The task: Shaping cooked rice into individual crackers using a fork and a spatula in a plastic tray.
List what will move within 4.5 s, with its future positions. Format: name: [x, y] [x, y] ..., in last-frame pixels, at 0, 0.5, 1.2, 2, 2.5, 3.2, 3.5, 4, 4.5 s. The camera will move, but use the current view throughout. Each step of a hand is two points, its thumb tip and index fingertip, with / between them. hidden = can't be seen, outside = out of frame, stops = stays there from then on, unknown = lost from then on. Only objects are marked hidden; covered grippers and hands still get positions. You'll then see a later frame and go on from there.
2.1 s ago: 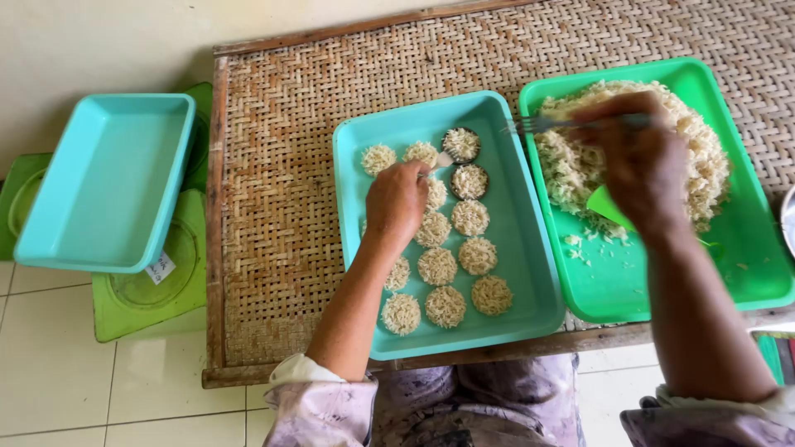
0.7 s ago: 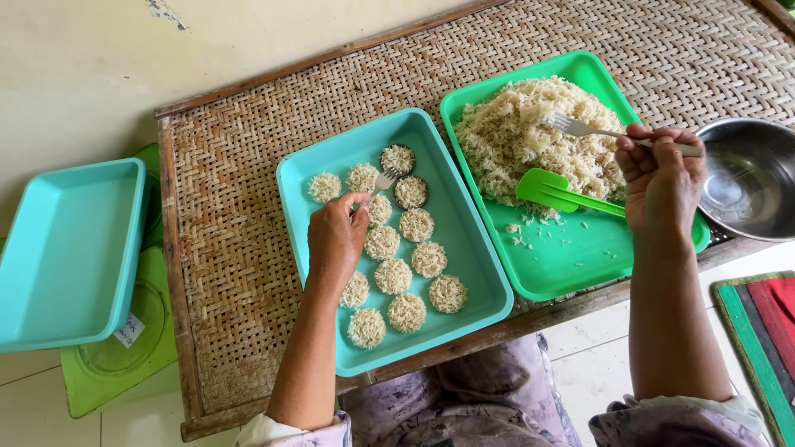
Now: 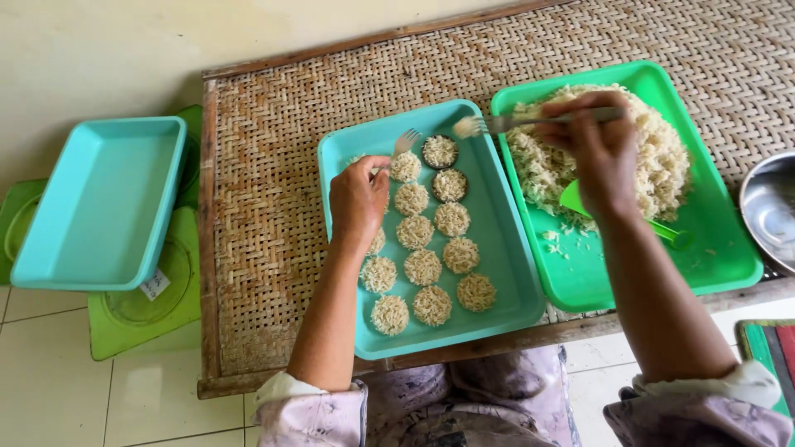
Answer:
metal fork: [386, 161] [401, 173] [393, 169] [402, 176] [395, 213] stops
metal fork: [540, 120] [463, 135] [483, 127] [511, 130] [494, 165] [466, 175] [473, 175] [481, 176] [469, 186]
left hand: [385, 175]/[392, 163] [403, 183]/[408, 174] [392, 182]/[391, 170] [399, 187]/[400, 174] [394, 225]/[399, 214] stops
right hand: [579, 108]/[580, 102] [483, 128]/[472, 129] [505, 122]/[499, 120] [534, 118]/[538, 114] [516, 153]/[505, 153] [485, 165]/[472, 165] [494, 164]/[481, 164] [501, 166]/[489, 166] [487, 177]/[475, 177]

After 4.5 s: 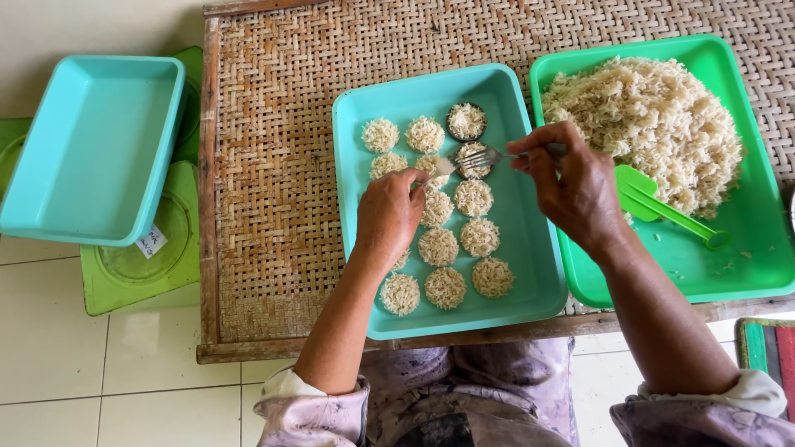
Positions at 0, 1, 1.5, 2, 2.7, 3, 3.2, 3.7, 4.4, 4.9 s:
metal fork: [422, 180] [423, 179] [421, 145] [419, 147] [425, 145] [424, 146] [424, 143] [433, 135] stops
metal fork: [513, 155] [511, 145] [508, 105] [509, 107] [504, 116] [512, 107] [501, 105] [503, 94] [521, 90] [523, 91]
left hand: [420, 192]/[427, 181] [419, 191]/[428, 181] [419, 156]/[425, 146] [417, 159]/[423, 149] [422, 157]/[429, 146] [423, 158]/[428, 148] [424, 153]/[429, 143] [430, 142]/[433, 133] [426, 143]/[431, 135] [423, 147]/[428, 139]
right hand: [535, 147]/[521, 145] [526, 143]/[514, 140] [522, 99]/[513, 98] [523, 102]/[511, 99] [520, 114]/[507, 113] [529, 102]/[517, 102] [515, 103]/[502, 101] [524, 89]/[519, 87] [535, 84]/[521, 80] [539, 85]/[527, 83]

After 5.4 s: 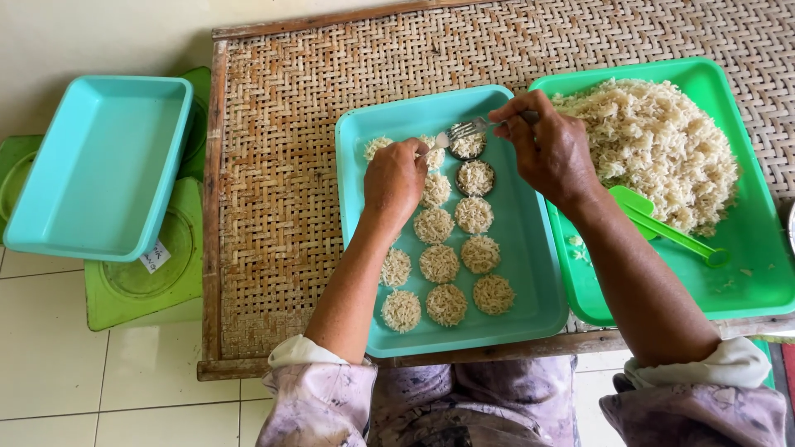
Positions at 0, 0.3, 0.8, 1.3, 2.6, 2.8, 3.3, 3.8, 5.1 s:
metal fork: [424, 153] [419, 155] [417, 161] [417, 163] [418, 164] [413, 159] [423, 157] [405, 150] [423, 160]
metal fork: [497, 122] [499, 118] [494, 126] [498, 134] [498, 134] [497, 121] [489, 122] [491, 102] [483, 123]
left hand: [421, 163]/[426, 156] [416, 167]/[423, 158] [414, 172]/[420, 164] [415, 174]/[421, 166] [416, 175]/[422, 167] [410, 170]/[414, 161] [422, 169]/[426, 160] [402, 161]/[401, 151] [419, 171]/[423, 159]
right hand: [509, 117]/[496, 115] [512, 111]/[499, 109] [503, 120]/[492, 120] [512, 127]/[501, 126] [514, 132]/[500, 129] [511, 119]/[499, 116] [501, 120]/[489, 117] [498, 83]/[504, 81] [488, 105]/[490, 110]

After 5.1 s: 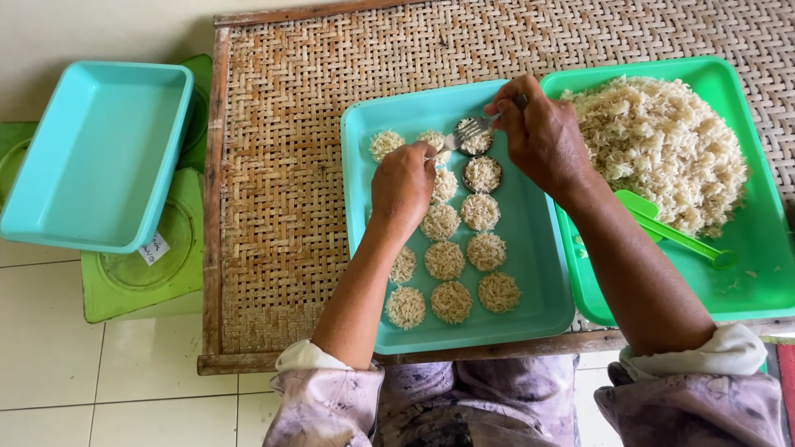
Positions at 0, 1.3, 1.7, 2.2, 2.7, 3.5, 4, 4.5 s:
metal fork: [496, 118] [522, 126] [521, 132] [517, 120] [522, 117] [528, 114] [535, 118] [530, 126]
left hand: [426, 166]/[431, 154] [435, 178]/[440, 170] [430, 174]/[435, 166] [438, 176]/[443, 169] [435, 163]/[438, 154] stops
right hand: [502, 100]/[504, 105] [536, 114]/[528, 118] [536, 119]/[528, 121] [528, 109]/[523, 112] [539, 104]/[542, 106] [549, 100]/[546, 102] [546, 109]/[539, 111] [539, 121]/[531, 120]

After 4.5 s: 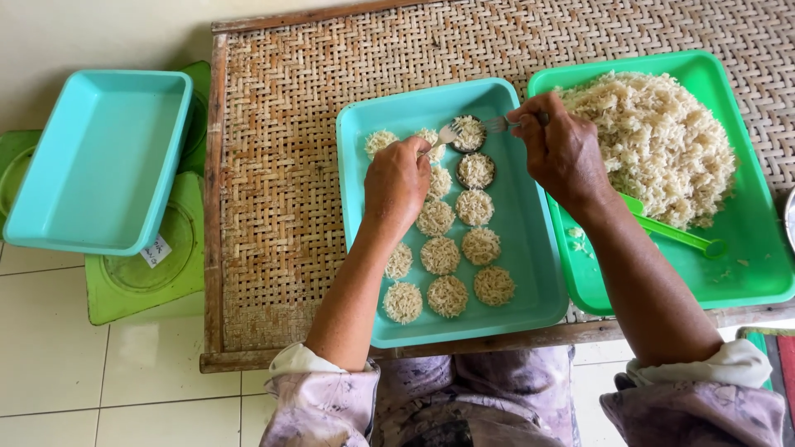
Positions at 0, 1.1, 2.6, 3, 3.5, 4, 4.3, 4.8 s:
metal fork: [427, 148] [648, 305] [597, 290] [534, 261] [448, 204] [426, 184] stops
metal fork: [515, 122] [679, 279] [655, 289] [686, 244] [671, 198] [522, 163] [520, 159] [536, 166]
left hand: [423, 162]/[428, 153] [620, 361]/[639, 316] [599, 339]/[601, 283] [484, 276]/[496, 277] [424, 231]/[434, 231] [414, 193]/[414, 185] [417, 195]/[422, 190] [417, 197]/[416, 194]
right hand: [523, 116]/[516, 116] [687, 325]/[674, 304] [679, 350]/[690, 314] [708, 256]/[712, 244] [707, 209]/[717, 185] [542, 165]/[549, 151] [534, 159]/[531, 153] [554, 168]/[552, 161]

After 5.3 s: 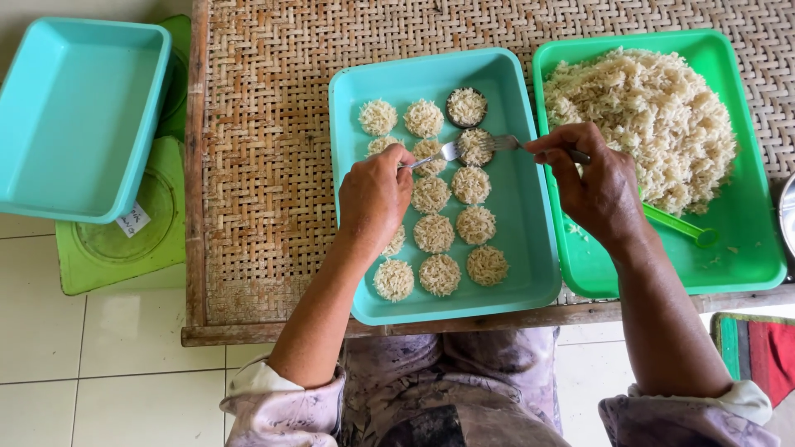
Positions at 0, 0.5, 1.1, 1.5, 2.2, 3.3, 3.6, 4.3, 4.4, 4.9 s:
metal fork: [422, 161] [425, 156] [428, 157] [429, 161] [504, 207] [586, 281] stops
metal fork: [534, 148] [531, 149] [517, 142] [518, 145] [663, 190] [617, 279] stops
left hand: [406, 175]/[410, 169] [408, 169]/[414, 162] [411, 175]/[420, 166] [413, 181]/[421, 172] [481, 234]/[497, 201] [481, 350]/[495, 314] [356, 297]/[349, 274] [383, 295]/[387, 269] stops
right hand: [548, 148]/[541, 143] [549, 153]/[542, 147] [537, 150]/[527, 144] [532, 150]/[525, 146] [672, 217]/[681, 203] [533, 188]/[536, 180] [488, 175]/[451, 136] [486, 171]/[449, 134] [489, 173]/[451, 134] [501, 171]/[459, 127]

